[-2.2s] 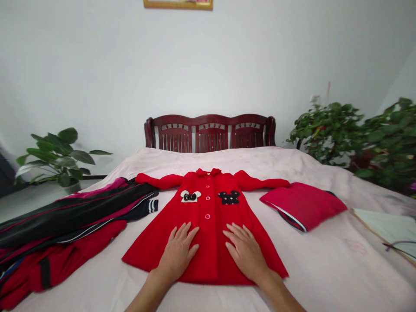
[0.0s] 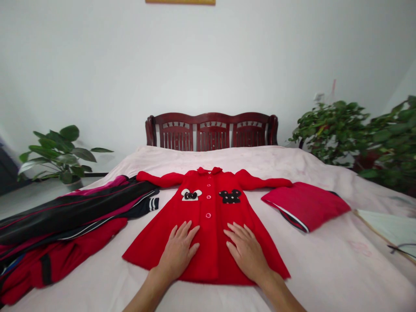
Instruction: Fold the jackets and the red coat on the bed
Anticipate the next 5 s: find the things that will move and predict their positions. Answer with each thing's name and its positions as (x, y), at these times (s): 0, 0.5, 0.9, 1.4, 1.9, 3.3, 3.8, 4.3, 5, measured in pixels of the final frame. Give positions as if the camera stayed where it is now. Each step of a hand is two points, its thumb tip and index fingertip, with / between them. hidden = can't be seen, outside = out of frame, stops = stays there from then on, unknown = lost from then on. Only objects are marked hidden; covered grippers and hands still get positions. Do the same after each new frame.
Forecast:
left hand: (196, 243)/(199, 226) (196, 243)/(199, 226) (197, 243)/(199, 227) (197, 243)/(200, 227) (196, 243)/(200, 227) (174, 178)/(176, 180) (170, 174)/(175, 177) unknown

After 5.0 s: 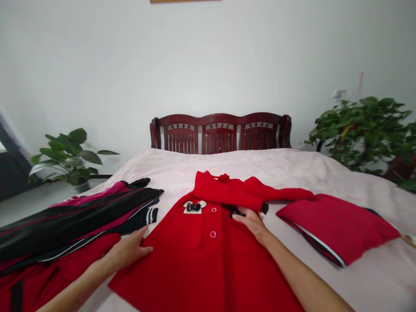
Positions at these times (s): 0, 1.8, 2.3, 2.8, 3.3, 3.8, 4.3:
left hand: (150, 244)/(150, 229) (197, 204)/(205, 201) unknown
right hand: (232, 212)/(233, 200) (217, 203)/(215, 198) (226, 225)/(220, 210) (188, 284)/(181, 256) outside/(216, 270) (206, 225)/(207, 230) (204, 218)/(209, 220)

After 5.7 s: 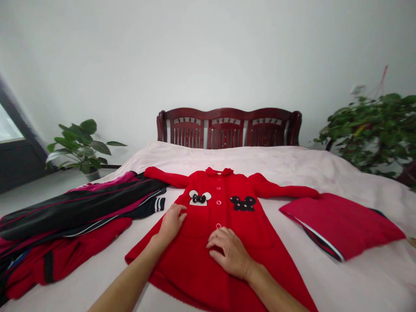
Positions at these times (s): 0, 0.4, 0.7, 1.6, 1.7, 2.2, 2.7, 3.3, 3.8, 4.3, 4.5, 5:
left hand: (186, 216)/(189, 213) (185, 215)/(186, 220) (178, 210)/(179, 216) (152, 208)/(152, 211) (156, 207)/(156, 210) (190, 225)/(194, 215) stops
right hand: (212, 251)/(208, 251) (212, 247)/(208, 249) (212, 247)/(209, 249) (206, 238)/(206, 238) (206, 238)/(206, 240) (222, 222)/(220, 225) (210, 208)/(210, 211) (212, 223)/(211, 228) (227, 215)/(227, 219) (240, 213)/(240, 216) (239, 212)/(238, 212) (259, 209)/(258, 214)

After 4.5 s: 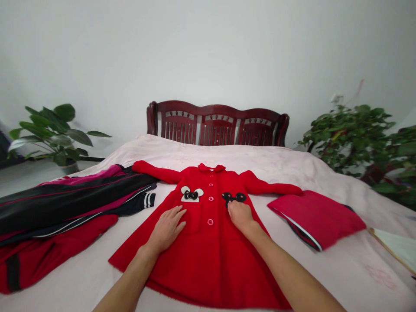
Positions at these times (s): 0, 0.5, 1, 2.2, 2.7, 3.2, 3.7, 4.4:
right hand: (231, 208)/(230, 207) (250, 205)/(249, 209) (241, 208)/(240, 210) (241, 217)/(240, 219) (234, 205)/(233, 208) (227, 206)/(227, 209) (233, 199)/(232, 204) (224, 202)/(223, 205)

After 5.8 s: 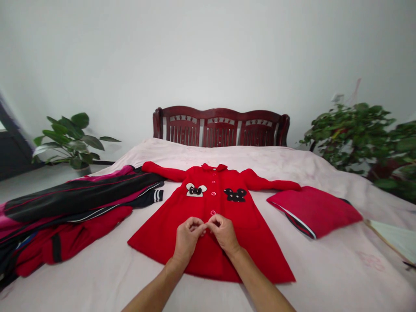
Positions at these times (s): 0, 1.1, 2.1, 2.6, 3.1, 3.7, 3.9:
left hand: (207, 224)/(203, 226) (195, 211)/(190, 216) (166, 205)/(163, 205) unknown
right hand: (206, 222)/(209, 226) (211, 216)/(214, 225) (207, 218)/(211, 226) (207, 219)/(212, 228) (209, 223)/(206, 219) (203, 218)/(202, 221) (216, 210)/(217, 217)

